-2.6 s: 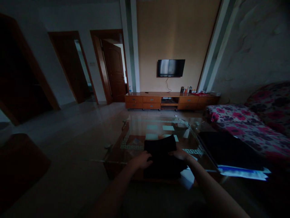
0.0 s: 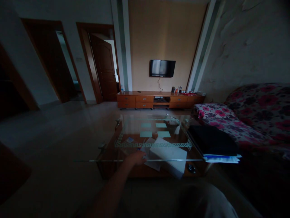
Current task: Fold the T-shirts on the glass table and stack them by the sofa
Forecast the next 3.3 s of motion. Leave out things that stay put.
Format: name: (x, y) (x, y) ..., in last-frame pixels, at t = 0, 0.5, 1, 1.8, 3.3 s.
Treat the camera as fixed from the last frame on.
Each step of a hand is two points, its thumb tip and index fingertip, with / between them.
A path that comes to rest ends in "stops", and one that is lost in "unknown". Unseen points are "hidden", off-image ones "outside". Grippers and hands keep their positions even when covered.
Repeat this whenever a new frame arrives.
smartphone: hidden hidden (208, 165) (156, 149) (156, 150)
left hand: (146, 161)/(145, 161) (146, 161)/(145, 161) (145, 160)/(145, 160) (151, 153)/(154, 148) (151, 153)/(154, 149)

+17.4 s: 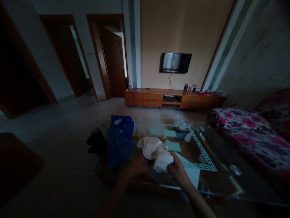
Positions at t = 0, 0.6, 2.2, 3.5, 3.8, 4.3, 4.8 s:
white T-shirt with dark print: (155, 154) (167, 154) (167, 157) (156, 168) (159, 173) (162, 173) (162, 170)
right hand: (166, 164)/(164, 156) (177, 151)/(174, 148) unknown

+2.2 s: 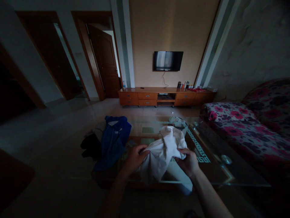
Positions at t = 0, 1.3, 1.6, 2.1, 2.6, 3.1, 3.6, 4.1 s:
white T-shirt with dark print: (162, 154) (153, 166) (155, 170) (158, 170) (158, 167) (159, 166) (158, 164) (158, 163)
left hand: (149, 151)/(151, 150) (139, 141)/(141, 139) (152, 155)/(153, 149) (149, 154)/(152, 149) (133, 149)/(136, 145) (137, 154)/(139, 153) (135, 144)/(135, 147) (130, 140)/(132, 141)

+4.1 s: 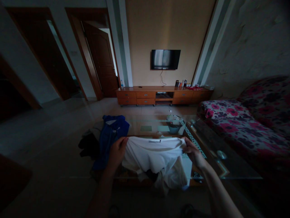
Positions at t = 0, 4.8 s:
white T-shirt with dark print: (155, 160) (166, 168)
left hand: (128, 139)/(130, 139) outside/(10, 138)

